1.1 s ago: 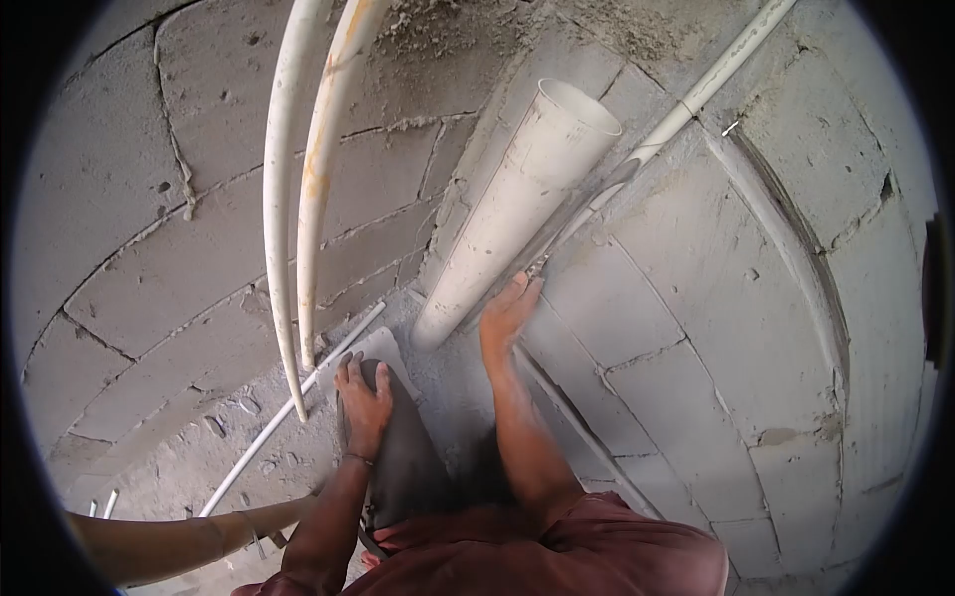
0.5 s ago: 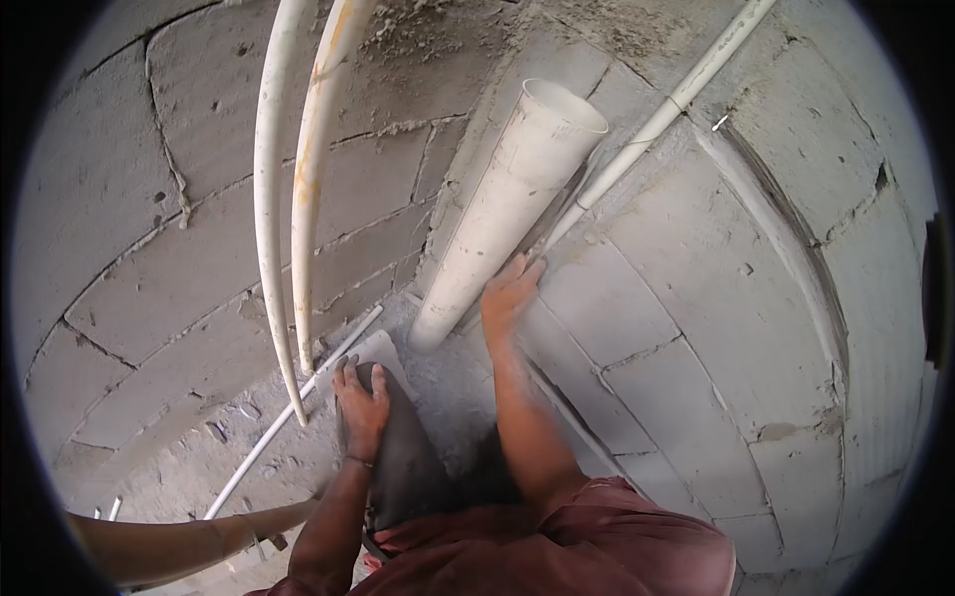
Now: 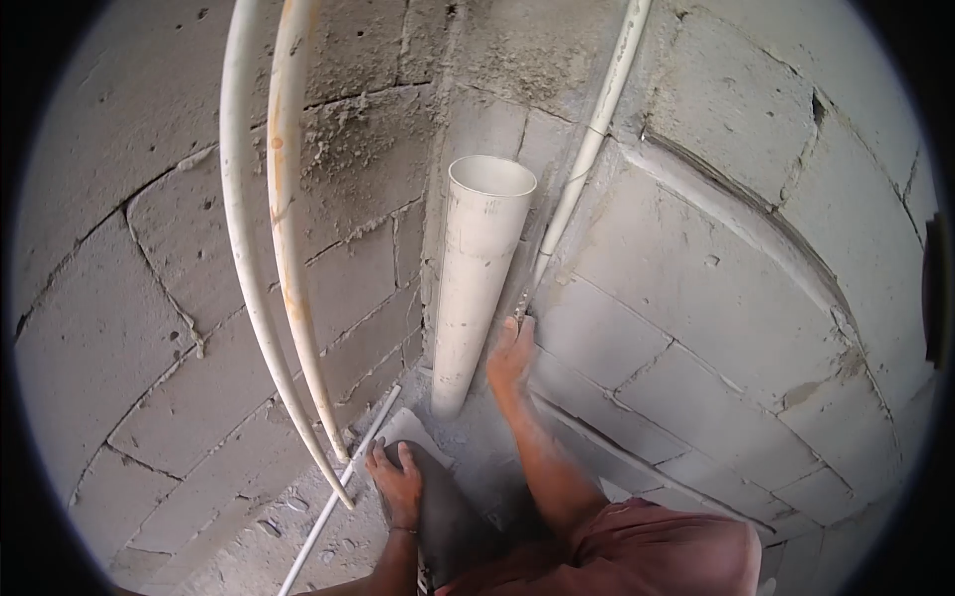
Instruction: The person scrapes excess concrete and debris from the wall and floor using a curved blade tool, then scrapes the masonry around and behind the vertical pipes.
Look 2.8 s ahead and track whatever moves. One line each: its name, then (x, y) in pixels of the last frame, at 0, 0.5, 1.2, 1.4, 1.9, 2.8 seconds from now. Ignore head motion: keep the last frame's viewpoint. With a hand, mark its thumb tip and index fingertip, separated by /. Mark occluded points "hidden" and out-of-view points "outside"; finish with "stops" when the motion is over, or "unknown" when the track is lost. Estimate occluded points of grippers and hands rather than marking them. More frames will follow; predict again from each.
curved metal blade tool: (536, 246) (553, 208) (546, 230) (583, 100) (552, 221) (568, 138)
right hand: (504, 320)/(513, 320) (518, 295)/(522, 299) (516, 311)/(525, 313) (537, 210)/(549, 221) (520, 310)/(523, 315) (530, 235)/(533, 245)

